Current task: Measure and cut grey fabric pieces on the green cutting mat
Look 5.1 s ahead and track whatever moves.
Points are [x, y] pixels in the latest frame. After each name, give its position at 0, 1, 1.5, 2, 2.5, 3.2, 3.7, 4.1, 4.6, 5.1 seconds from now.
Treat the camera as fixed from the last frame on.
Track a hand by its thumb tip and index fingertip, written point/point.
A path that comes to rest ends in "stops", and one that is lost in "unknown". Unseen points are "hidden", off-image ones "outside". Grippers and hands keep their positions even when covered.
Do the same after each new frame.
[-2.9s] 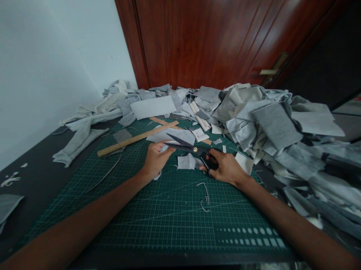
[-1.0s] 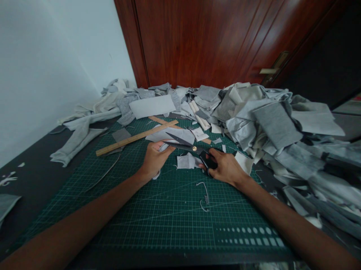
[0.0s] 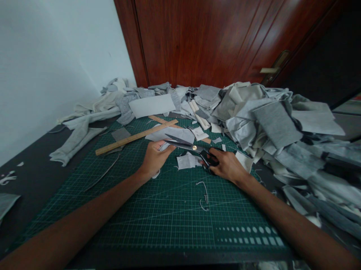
black tailor's scissors: [195, 148] [195, 148] [195, 148] [194, 147] [203, 140] [196, 148] [195, 151] [194, 151] [193, 150] [197, 143]
small light grey fabric piece: [164, 147] [164, 146] [164, 147] [165, 145] [166, 143] [170, 151] [169, 157] [169, 158] [170, 154] [172, 142]
left hand: [176, 145]/[176, 146] [176, 145]/[175, 147] [175, 145]/[173, 150] [177, 144]/[175, 148] [170, 137]/[175, 143] [176, 144]/[175, 153] [178, 150]/[172, 160] [178, 151]/[172, 160] [178, 147]/[175, 156] [178, 144]/[177, 150]
right hand: [204, 163]/[210, 161] [204, 162]/[209, 160] [207, 161]/[209, 159] [208, 161]/[209, 161] [205, 159]/[211, 153] [200, 166]/[205, 157] [201, 168]/[205, 159] [208, 168]/[205, 161] [206, 166]/[205, 160] [208, 162]/[207, 156]

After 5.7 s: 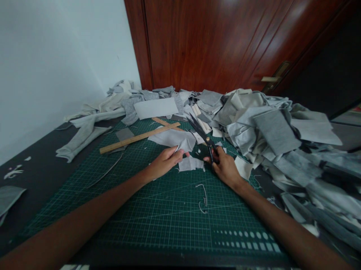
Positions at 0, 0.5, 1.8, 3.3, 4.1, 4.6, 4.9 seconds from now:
black tailor's scissors: [208, 140] [202, 145] [195, 152] [198, 148] [206, 142] [205, 146] [199, 151]
small light grey fabric piece: [179, 147] [171, 143] [168, 146] [169, 143] [166, 142] [166, 142] [167, 146]
left hand: [184, 150]/[187, 157] [179, 143]/[175, 151] [175, 140]/[173, 147] [177, 143]/[178, 143] [176, 141]/[175, 144] [176, 142]/[174, 147] [178, 146]/[176, 148]
right hand: [210, 160]/[212, 156] [202, 166]/[208, 158] [199, 170]/[205, 161] [211, 166]/[207, 162] [209, 160]/[209, 158] [202, 166]/[207, 156] [200, 170]/[206, 161]

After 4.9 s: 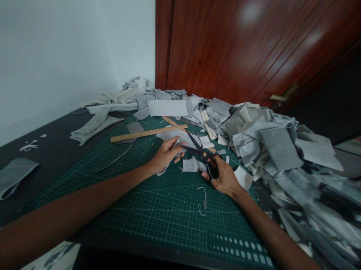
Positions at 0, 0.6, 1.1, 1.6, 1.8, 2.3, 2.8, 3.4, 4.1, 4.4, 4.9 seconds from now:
right hand: [203, 173]/[209, 165] [202, 175]/[210, 168] [205, 172]/[210, 169] [212, 172]/[211, 169] [214, 172]/[211, 168] [208, 170]/[212, 167] [203, 173]/[210, 165] [204, 173]/[209, 166] [213, 169]/[213, 169] [204, 172]/[210, 164] [203, 173]/[209, 164]

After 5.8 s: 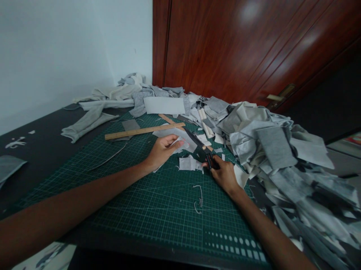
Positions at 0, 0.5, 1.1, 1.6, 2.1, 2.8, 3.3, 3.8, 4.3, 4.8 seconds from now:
black tailor's scissors: [204, 148] [202, 150] [199, 153] [198, 152] [203, 149] [199, 151] [198, 153] [199, 151] [205, 148] [199, 151]
left hand: [186, 143]/[186, 143] [179, 135]/[178, 142] [184, 144]/[180, 154] [183, 144]/[179, 155] [182, 142]/[180, 153] [183, 140]/[180, 141] [184, 144]/[180, 144] [184, 142]/[183, 143] [181, 142]/[180, 144] [181, 142]/[180, 140]
right hand: [209, 165]/[209, 165] [200, 169]/[206, 162] [200, 171]/[205, 163] [205, 169]/[208, 167] [208, 165]/[208, 164] [200, 170]/[205, 162] [202, 170]/[207, 167] [210, 169]/[209, 166] [202, 166]/[207, 163] [200, 168]/[204, 161]

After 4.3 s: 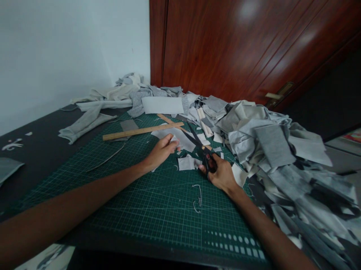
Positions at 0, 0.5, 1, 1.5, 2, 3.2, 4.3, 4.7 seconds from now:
black tailor's scissors: [203, 148] [197, 150] [196, 151] [202, 148] [198, 151] stops
small light grey fabric piece: [173, 140] [169, 142] [171, 144] [174, 142] [167, 149] stops
left hand: [179, 141]/[178, 144] [179, 142]/[178, 140] [181, 146]/[181, 143] [183, 143]/[182, 145] [181, 139]/[180, 140] [181, 141]/[177, 136] stops

